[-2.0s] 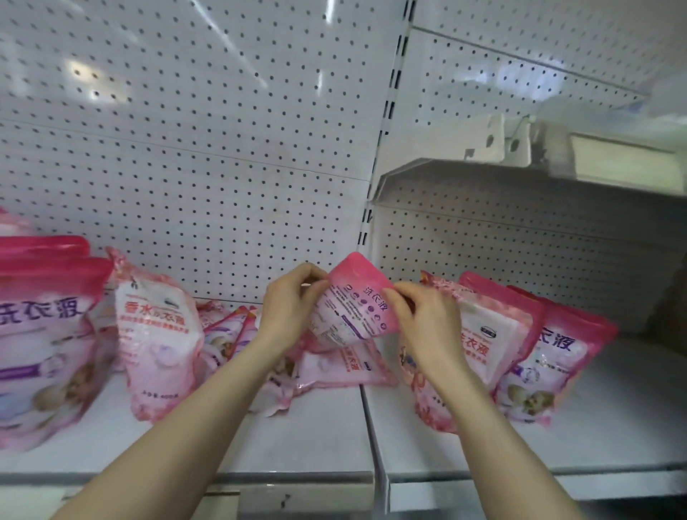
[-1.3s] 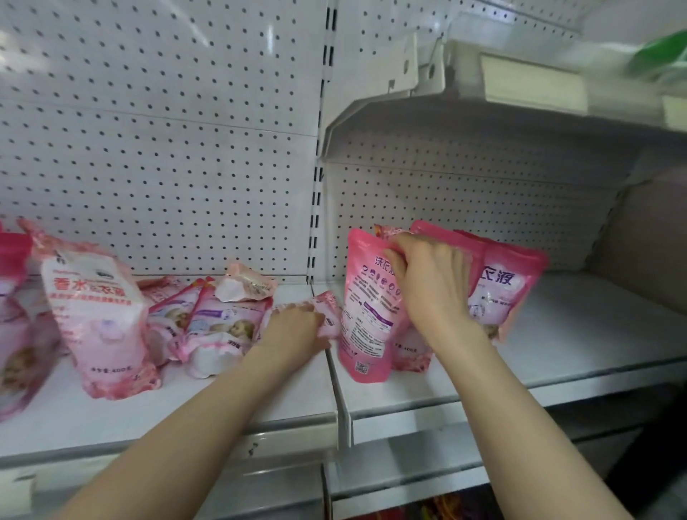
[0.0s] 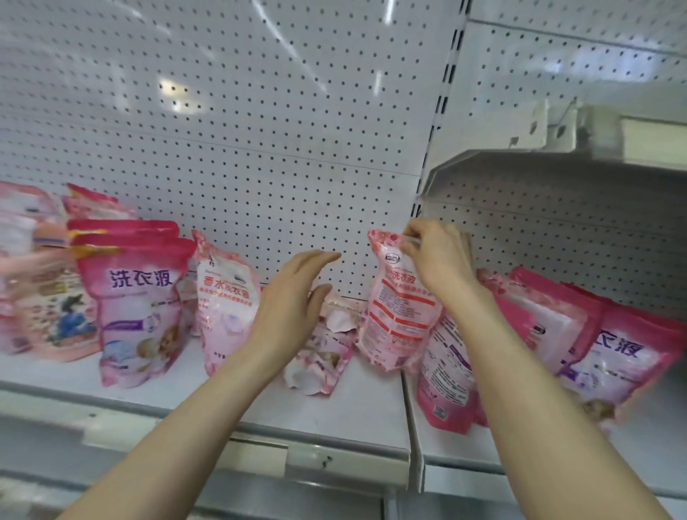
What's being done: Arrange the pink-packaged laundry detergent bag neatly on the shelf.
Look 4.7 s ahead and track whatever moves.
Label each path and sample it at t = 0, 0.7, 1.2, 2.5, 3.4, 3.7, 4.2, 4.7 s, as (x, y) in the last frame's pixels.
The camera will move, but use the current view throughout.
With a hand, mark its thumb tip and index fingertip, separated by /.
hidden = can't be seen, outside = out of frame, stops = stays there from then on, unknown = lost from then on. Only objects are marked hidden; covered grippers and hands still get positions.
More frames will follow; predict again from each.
light pink floral detergent pouch: (399, 303) (394, 280) stops
small peach detergent pouch: (341, 311) (324, 308) (311, 306) (394, 355) (389, 349) stops
pink baby-print detergent pouch: (320, 356) (320, 356) (320, 356) (320, 356) (307, 378) (304, 389) (334, 335) (346, 328)
left hand: (325, 284)/(335, 254) (262, 274)/(261, 251) (229, 291)/(237, 257) (229, 279)/(232, 240) (289, 348)/(297, 381) (286, 391)/(297, 380) (303, 381)/(300, 322) (218, 255)/(224, 248)
right hand: (400, 239)/(402, 244) (323, 304)/(324, 304) (341, 304)/(335, 317) (410, 308)/(413, 302) (283, 389)/(282, 383) (338, 322)/(342, 302) (339, 264)/(347, 278) (338, 265)/(350, 258)

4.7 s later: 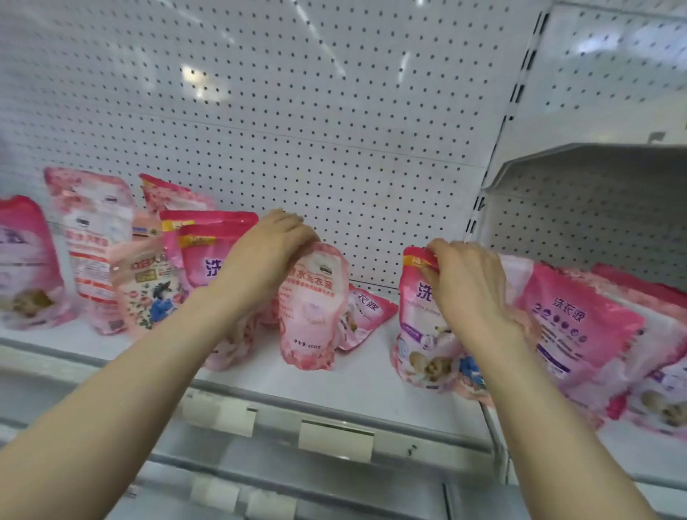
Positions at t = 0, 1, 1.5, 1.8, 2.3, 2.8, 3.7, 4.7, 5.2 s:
pink baby-print detergent pouch: (427, 322) (440, 313) stops
pink baby-print detergent pouch: (363, 316) (336, 358) (333, 300) (367, 276) (364, 288) (378, 270) stops
light pink floral detergent pouch: (312, 306) (258, 302) (249, 300) (242, 303) (244, 304) (248, 302) (254, 309) (253, 309) (244, 309)
small peach detergent pouch: hidden hidden hidden hidden hidden (278, 260) (258, 220) hidden hidden
light pink floral detergent pouch: hidden (302, 285) (302, 285) (302, 285) (302, 285) (302, 285) (308, 298) (320, 269) (337, 274)
left hand: (308, 248)/(311, 240) (251, 241)/(255, 240) (244, 237)/(253, 237) (246, 240)/(256, 241) (238, 244)/(248, 245) (220, 249)/(230, 251) (226, 245)/(235, 250) (228, 238)/(238, 235) unknown
right hand: (422, 259)/(432, 253) (363, 315)/(362, 312) (369, 237)/(360, 233) (392, 229)/(386, 224) (372, 225)/(360, 213) (303, 270)/(320, 260) (331, 291)/(333, 294) (334, 221)/(330, 214) unknown

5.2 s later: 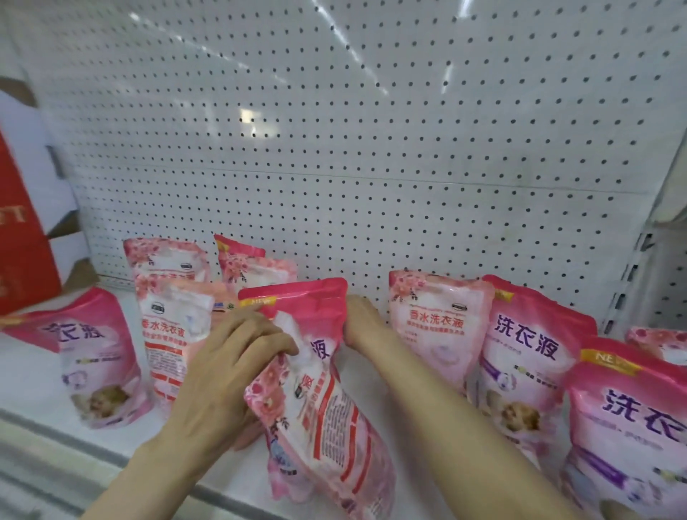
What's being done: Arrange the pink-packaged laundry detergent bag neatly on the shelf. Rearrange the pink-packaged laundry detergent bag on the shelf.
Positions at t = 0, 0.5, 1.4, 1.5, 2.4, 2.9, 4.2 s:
light pink floral detergent pouch: (350, 425) (335, 425) (380, 410) (382, 409) (382, 422) stops
small peach detergent pouch: hidden (349, 358) (614, 262) (604, 371) outside (564, 497) outside

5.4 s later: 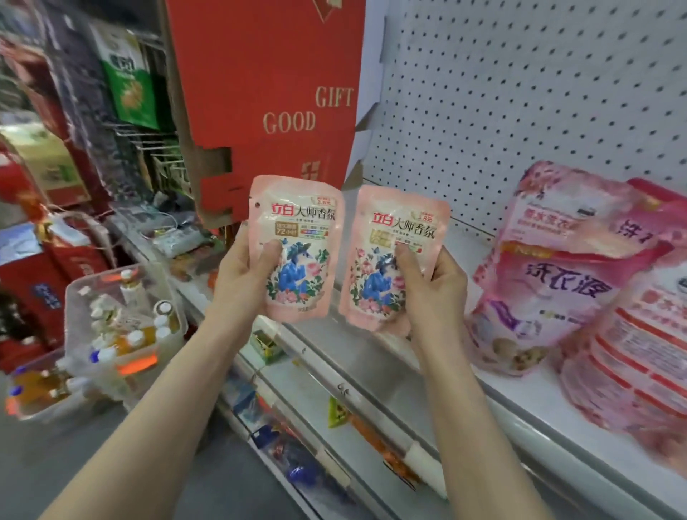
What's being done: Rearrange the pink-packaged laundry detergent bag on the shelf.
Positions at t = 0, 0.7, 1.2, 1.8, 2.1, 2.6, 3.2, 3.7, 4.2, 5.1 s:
small peach detergent pouch: (393, 261) (396, 189) (392, 166) (398, 158) stops
small peach detergent pouch: (294, 249) (328, 193) (339, 189) (361, 181) (368, 171) stops
pink baby-print detergent pouch: (542, 306) (542, 306) (542, 306) (542, 306) (542, 306) (542, 306) (542, 306) (537, 310) (490, 247) (486, 235)
small peach detergent pouch: hidden (565, 278) (565, 278) (565, 278) (565, 278) (565, 278) (565, 278) (565, 278) (565, 278) (556, 299)
light pink floral detergent pouch: (639, 348) (639, 348) (639, 348) (639, 348) (639, 348) (639, 348) (639, 348) (639, 348) (652, 337) (670, 335)
left hand: (276, 241)/(281, 225) (320, 187)/(324, 176) (331, 185)/(336, 173) (348, 188)/(348, 174) (355, 201)/(356, 174) (358, 211)/(365, 189) (381, 238)/(396, 218) (519, 341)/(528, 277) (482, 269)/(472, 228) (538, 292)/(539, 287)
right hand: (400, 246)/(401, 244) (400, 172)/(398, 174) (391, 164)/(396, 159) (376, 153)/(377, 154) (382, 142)/(387, 144) (389, 145)/(394, 137) (420, 251)/(416, 227) outside outside outside

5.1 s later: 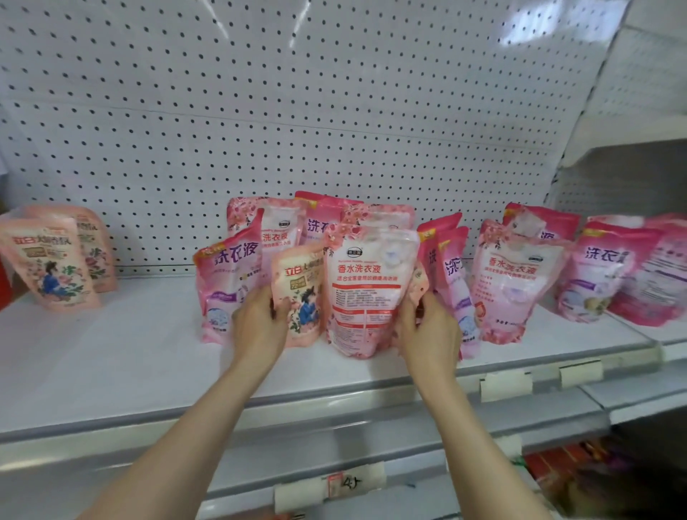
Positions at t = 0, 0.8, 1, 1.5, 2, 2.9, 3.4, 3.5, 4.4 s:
small peach detergent pouch: (299, 295) (284, 310) (285, 313) (258, 322) (95, 371) outside outside outside (31, 280)
small peach detergent pouch: (416, 292) (401, 313) (393, 304) (388, 309) (267, 351) (73, 267) (67, 255) (71, 241) (71, 241)
left hand: (286, 297)/(285, 292) (278, 324)/(272, 306) (281, 325)/(273, 311) (253, 338)/(249, 318) (77, 391)/(74, 363) outside outside outside (57, 331)/outside
right hand: (414, 298)/(414, 304) (395, 319)/(400, 302) (391, 330)/(398, 299) (384, 322)/(396, 311) (246, 355)/(251, 341) (33, 283)/(53, 277) (45, 260)/(68, 245) (40, 228)/(58, 221) (32, 230)/(28, 227)

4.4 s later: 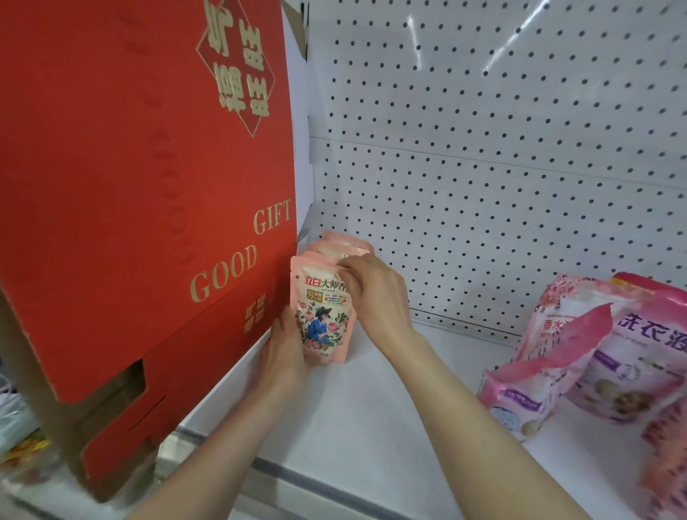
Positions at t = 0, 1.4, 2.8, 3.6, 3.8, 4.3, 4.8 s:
small peach detergent pouch: (352, 239) (352, 239) (349, 257) stops
light pink floral detergent pouch: outside outside outside outside outside (665, 443) (616, 410)
left hand: (327, 361)/(296, 305) (324, 298)/(331, 252) (322, 310)/(329, 268) outside outside/(681, 477) (672, 496)/(621, 444) (632, 468)/(575, 406)
right hand: (344, 269)/(338, 263) (359, 237)/(368, 239) (385, 258)/(377, 258) outside outside outside outside

